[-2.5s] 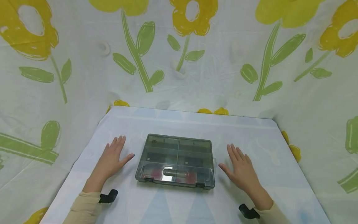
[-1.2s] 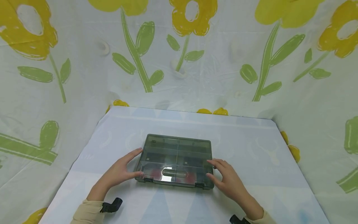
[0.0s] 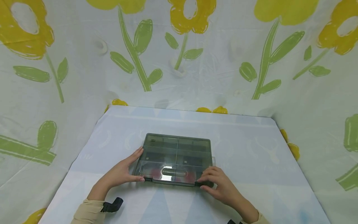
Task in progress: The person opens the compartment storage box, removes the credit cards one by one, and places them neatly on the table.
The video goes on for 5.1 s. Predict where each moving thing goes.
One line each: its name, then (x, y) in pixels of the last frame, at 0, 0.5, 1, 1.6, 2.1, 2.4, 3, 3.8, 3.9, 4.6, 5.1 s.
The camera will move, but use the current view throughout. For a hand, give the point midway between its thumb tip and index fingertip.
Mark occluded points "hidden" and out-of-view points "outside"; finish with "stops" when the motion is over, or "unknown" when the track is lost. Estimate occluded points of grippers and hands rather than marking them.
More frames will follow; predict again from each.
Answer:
right hand: (198, 187) (198, 189) (198, 189) (199, 190) (199, 191) (199, 194) (197, 193) (189, 184) (188, 183) (166, 182) (150, 183)

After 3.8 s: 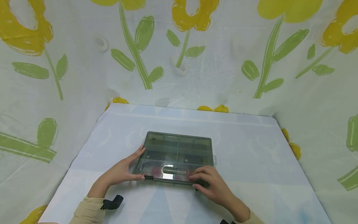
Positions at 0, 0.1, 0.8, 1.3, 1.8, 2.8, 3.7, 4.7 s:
right hand: (190, 183) (189, 182) (167, 181) (151, 182) (147, 181) (146, 184) (147, 187) (160, 185)

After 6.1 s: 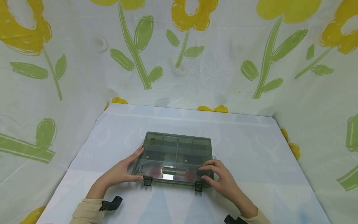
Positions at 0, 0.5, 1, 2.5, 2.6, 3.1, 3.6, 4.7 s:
left hand: (142, 163) (141, 164) (141, 165) (138, 155) (137, 155) (136, 146) (137, 136) (138, 124)
right hand: (200, 175) (206, 176) (209, 176) (215, 164) (216, 162) (218, 152) (219, 143) (219, 120)

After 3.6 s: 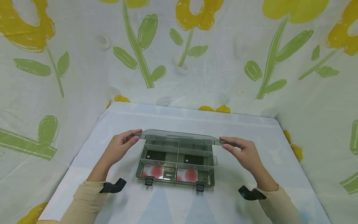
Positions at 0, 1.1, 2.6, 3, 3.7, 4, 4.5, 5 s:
translucent gray-green compartment box with hinged lid: (177, 156) (177, 151) (178, 148) stops
left hand: (139, 135) (140, 123) (145, 112) (147, 113) (148, 116) (148, 117) stops
right hand: (222, 143) (221, 120) (218, 109) (218, 111) (213, 120) (212, 122) (210, 125) (209, 127)

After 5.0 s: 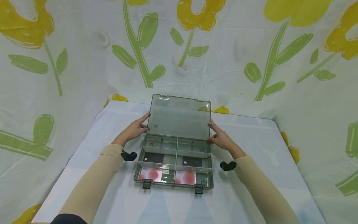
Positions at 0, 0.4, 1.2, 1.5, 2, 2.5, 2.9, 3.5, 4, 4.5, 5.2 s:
left hand: (147, 120) (147, 122) (147, 126) (147, 126) (146, 127) (145, 131) (145, 137) (145, 149) (145, 152) stops
right hand: (208, 128) (207, 132) (207, 134) (207, 134) (207, 135) (209, 136) (209, 138) (209, 141) (206, 145) (203, 151) (198, 158)

